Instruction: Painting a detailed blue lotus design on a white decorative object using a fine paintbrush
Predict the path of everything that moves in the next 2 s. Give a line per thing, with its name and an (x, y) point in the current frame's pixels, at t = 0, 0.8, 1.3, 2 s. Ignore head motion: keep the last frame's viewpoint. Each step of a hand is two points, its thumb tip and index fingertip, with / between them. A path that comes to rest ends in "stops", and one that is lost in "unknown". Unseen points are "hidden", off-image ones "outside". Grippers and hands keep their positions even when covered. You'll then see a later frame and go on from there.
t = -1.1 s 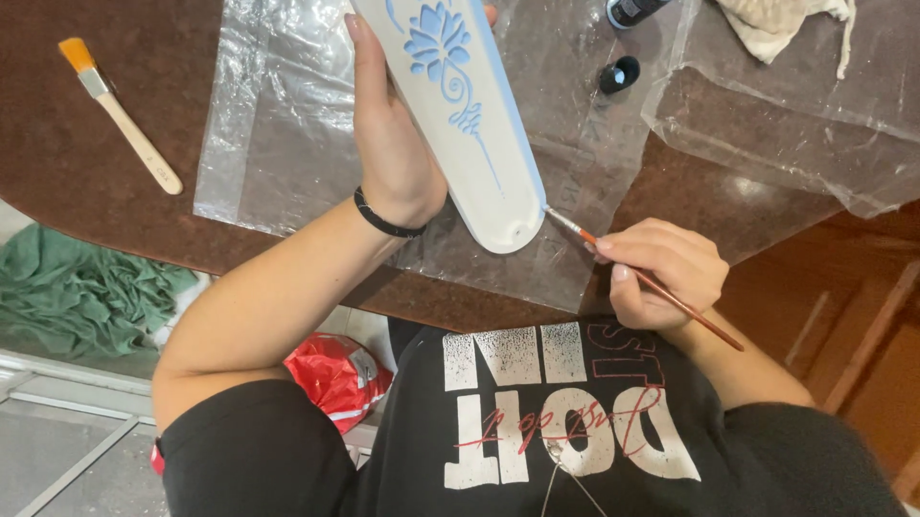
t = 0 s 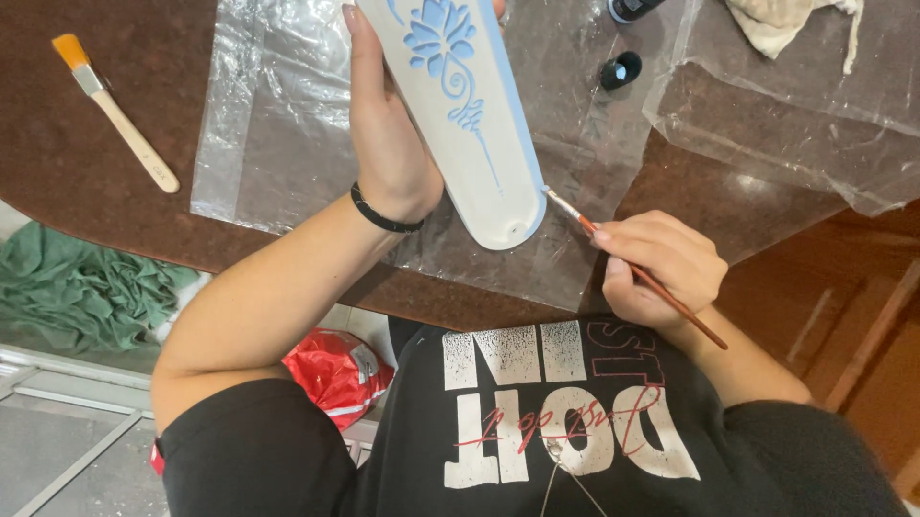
white oblong incense holder with blue lotus design: (459, 105) (461, 104) (475, 112) (479, 114)
fine paintbrush with red handle: (635, 269) (660, 285) (675, 236) (681, 233)
left hand: (350, 24)/outside (356, 24)/outside (367, 17)/outside (372, 19)/outside
right hand: (621, 245)/(600, 245) (637, 255)/(617, 256) (646, 229)/(631, 224) (654, 228)/(635, 220)

